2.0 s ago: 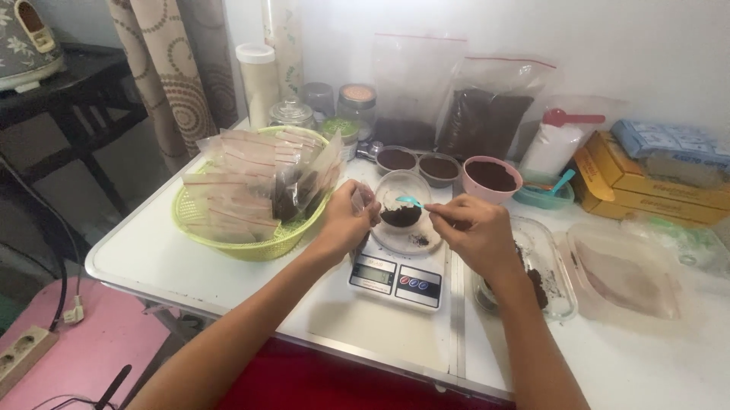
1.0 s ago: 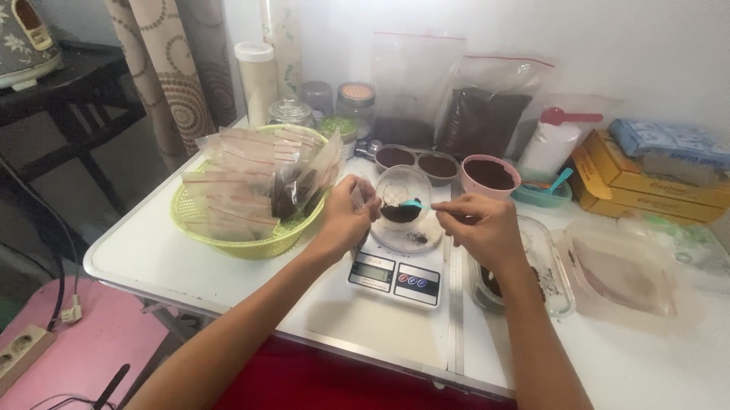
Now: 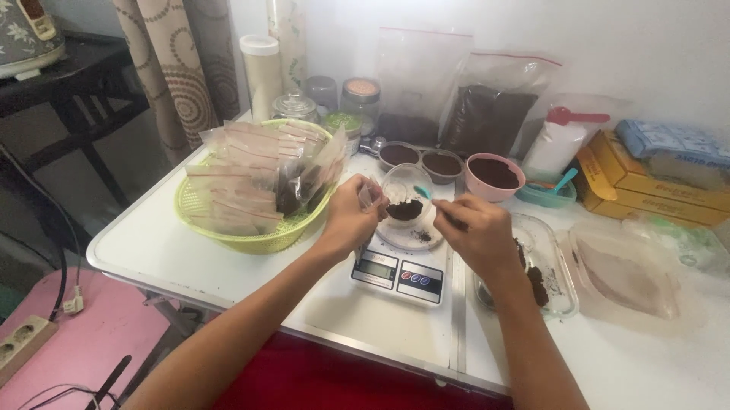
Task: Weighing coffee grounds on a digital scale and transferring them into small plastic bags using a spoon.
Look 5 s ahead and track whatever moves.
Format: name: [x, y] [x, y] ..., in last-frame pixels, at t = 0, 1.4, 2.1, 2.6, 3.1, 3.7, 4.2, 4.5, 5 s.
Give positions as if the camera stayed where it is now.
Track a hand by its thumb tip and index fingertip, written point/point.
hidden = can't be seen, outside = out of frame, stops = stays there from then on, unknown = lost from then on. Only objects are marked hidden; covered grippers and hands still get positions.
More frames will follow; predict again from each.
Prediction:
teal plastic spoon: [433, 199] [436, 213] [435, 204] [413, 217] [438, 197] [425, 204] [419, 216] [419, 215] [422, 200]
clear plastic cup: [406, 194] [412, 212] [412, 212] [412, 212] [412, 212] [410, 209] [411, 205] [412, 203] [414, 200]
small clear zip bag: [368, 211] [367, 224] [375, 213] [385, 213] [367, 207] stops
left hand: [387, 200]/[382, 197] [391, 201]/[385, 200] [394, 214]/[386, 201] [403, 220]/[395, 205] [388, 203]/[375, 196] [384, 207]/[380, 201] [387, 205]/[383, 202] stops
right hand: [435, 207]/[436, 204] [452, 213]/[446, 212] [450, 203]/[444, 200] [412, 219]/[408, 209] [450, 198]/[445, 188] [431, 213]/[431, 206] [426, 225]/[422, 217] [427, 224]/[422, 216] [431, 213]/[425, 203]

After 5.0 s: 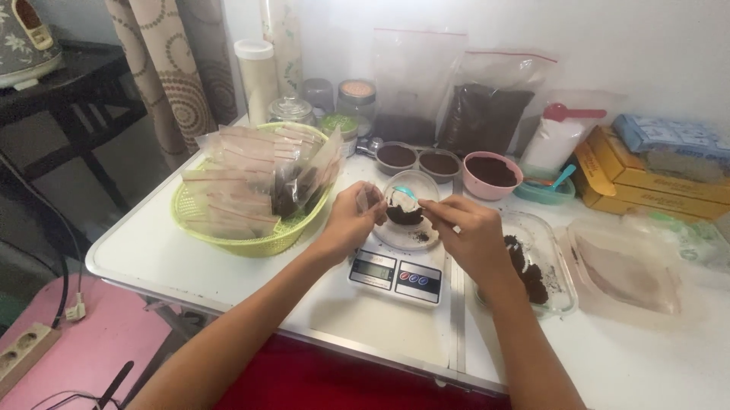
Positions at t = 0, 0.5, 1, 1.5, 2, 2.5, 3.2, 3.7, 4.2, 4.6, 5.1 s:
teal plastic spoon: [417, 199] [417, 204] [417, 208] [429, 199] [422, 217] [424, 218] [436, 210] [421, 206] [410, 207] [430, 200] [425, 208]
clear plastic cup: [409, 199] [411, 197] [408, 184] [406, 181] [403, 190] [407, 210] stops
small clear zip bag: [367, 207] [369, 210] [366, 211] [365, 209] [364, 222] [365, 226] [365, 210] [377, 214] [376, 211] [371, 207] [366, 209]
left hand: [386, 202]/[384, 203] [386, 203]/[385, 202] [386, 199]/[383, 199] [385, 199]/[383, 196] [386, 200]/[383, 199] [392, 209]/[388, 206] [379, 211]/[364, 207] [396, 213]/[380, 206] stops
right hand: [427, 213]/[420, 203] [420, 213]/[417, 205] [421, 210]/[419, 203] [429, 207]/[427, 203] [426, 219]/[425, 215] [430, 221]/[428, 215] [446, 212]/[443, 209] [431, 207]/[426, 204] [413, 208]/[409, 200] [436, 207]/[433, 198] [433, 218]/[431, 207]

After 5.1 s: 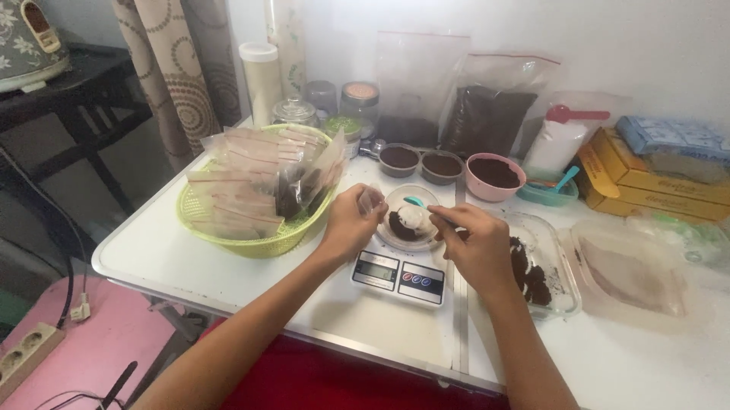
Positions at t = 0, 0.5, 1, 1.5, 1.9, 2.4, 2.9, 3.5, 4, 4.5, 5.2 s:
teal plastic spoon: [428, 208] [417, 222] [429, 205] [419, 227] [412, 223] [424, 219] [434, 216] [425, 218] [427, 217] stops
clear plastic cup: [409, 214] [413, 205] [408, 198] [405, 198] [406, 195] [405, 208] [411, 222] stops
small clear zip bag: [368, 210] [370, 206] [368, 205] [370, 208] [367, 221] [367, 226] [366, 202] [385, 218] stops
left hand: [385, 209]/[380, 203] [390, 202]/[387, 199] [387, 198]/[381, 195] [386, 198]/[381, 195] [384, 195]/[378, 193] [386, 198]/[377, 198] [384, 204]/[371, 198] [404, 226]/[393, 204] [402, 224]/[390, 205] stops
right hand: [436, 219]/[434, 208] [427, 229]/[419, 224] [433, 220]/[430, 211] [422, 230]/[418, 226] [419, 230]/[415, 219] [432, 223]/[429, 219] [441, 218]/[437, 215] [435, 219]/[430, 214] [438, 219]/[433, 214] [446, 217]/[442, 215] [443, 217]/[439, 214]

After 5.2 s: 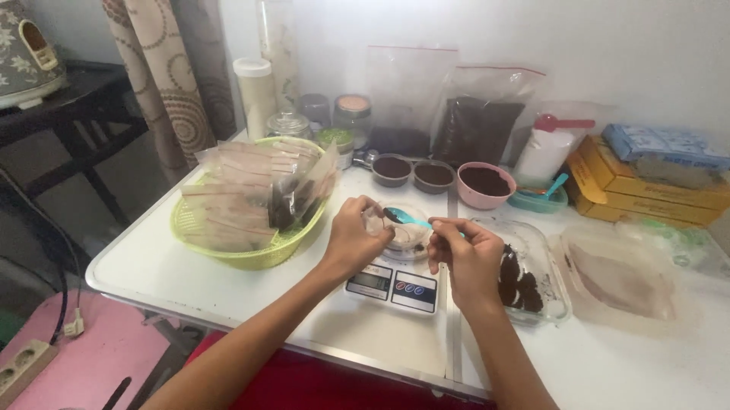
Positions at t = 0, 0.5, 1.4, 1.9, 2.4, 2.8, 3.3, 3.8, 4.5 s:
teal plastic spoon: [422, 223] [423, 223] [431, 224] [430, 223] [405, 221] [433, 202] [417, 230] [416, 235] [421, 218]
clear plastic cup: [404, 230] [404, 230] [404, 230] [404, 230] [404, 230] [404, 230] [404, 230] [405, 222] [407, 209]
left hand: [392, 228]/[381, 215] [392, 230]/[381, 219] [398, 229]/[383, 219] [398, 230]/[384, 220] [404, 229]/[385, 217] [384, 222]/[373, 212] [378, 219]/[374, 208] [383, 215]/[379, 208] [382, 209]/[380, 209]
right hand: [434, 225]/[430, 222] [434, 225]/[430, 222] [442, 224]/[436, 223] [443, 223]/[437, 222] [408, 226]/[407, 218] [444, 200]/[439, 195] [428, 238]/[423, 226] [425, 241]/[420, 232] [430, 226]/[424, 219]

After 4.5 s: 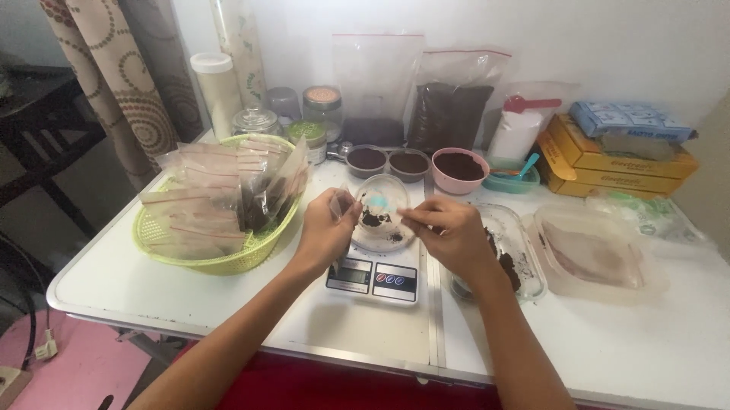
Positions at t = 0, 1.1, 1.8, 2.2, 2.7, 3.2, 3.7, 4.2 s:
teal plastic spoon: [394, 210] [388, 220] [407, 202] [393, 205] [433, 190] [539, 276] [537, 284] [537, 284]
clear plastic cup: [381, 202] [374, 193] [380, 220] [380, 220] [380, 220] [414, 195] [483, 186] [513, 183]
small clear zip bag: [341, 221] [340, 229] [338, 224] [348, 216] [341, 214] [367, 220] [436, 231] [463, 232]
left hand: [356, 203]/[354, 203] [354, 196]/[350, 198] [361, 210]/[350, 202] [367, 222]/[358, 204] [353, 212]/[345, 203] [386, 202]/[381, 195] [454, 191]/[452, 197] [487, 197]/[486, 204]
right hand: [403, 218]/[397, 211] [394, 223]/[390, 215] [419, 205]/[414, 200] [405, 201]/[400, 199] [446, 183]/[442, 182] [550, 265]/[549, 281] [571, 248]/[608, 233] [516, 241]/[585, 184]

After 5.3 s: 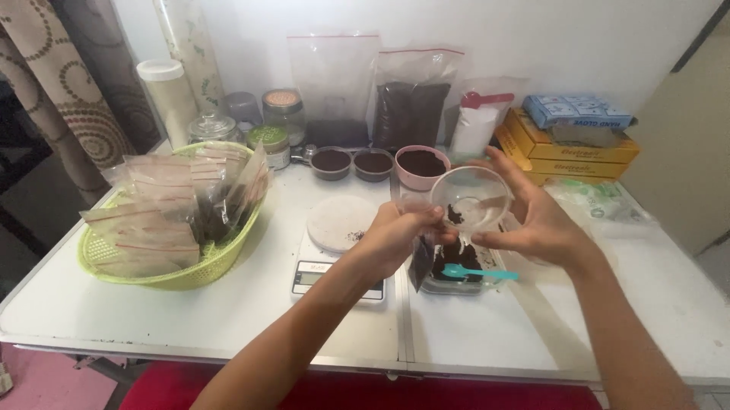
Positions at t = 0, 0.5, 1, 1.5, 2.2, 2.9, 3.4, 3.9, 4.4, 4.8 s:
clear plastic cup: [471, 202] [489, 172] [440, 182] [417, 187] [364, 217] [334, 220] stops
small clear zip bag: [420, 247] [421, 220] [423, 220] [409, 230] [333, 196] [305, 177] [248, 166] [282, 198] [312, 170] [235, 167]
left hand: [444, 209]/[447, 218] [438, 215]/[428, 208] [442, 221]/[433, 202] [431, 215]/[414, 207] [369, 193]/[323, 147] [297, 153]/[290, 140] [247, 136]/[241, 126] [264, 166]/[259, 158] [304, 140]/[299, 133] [226, 129]/[220, 126]
right hand: [472, 252]/[487, 151] [483, 215]/[470, 139] [447, 219]/[414, 149] [446, 180]/[394, 166] [339, 232]/[375, 176] [313, 151]/[312, 148] [241, 140]/[245, 135] [291, 170]/[291, 168] [301, 136]/[313, 137] [233, 142]/[245, 156]

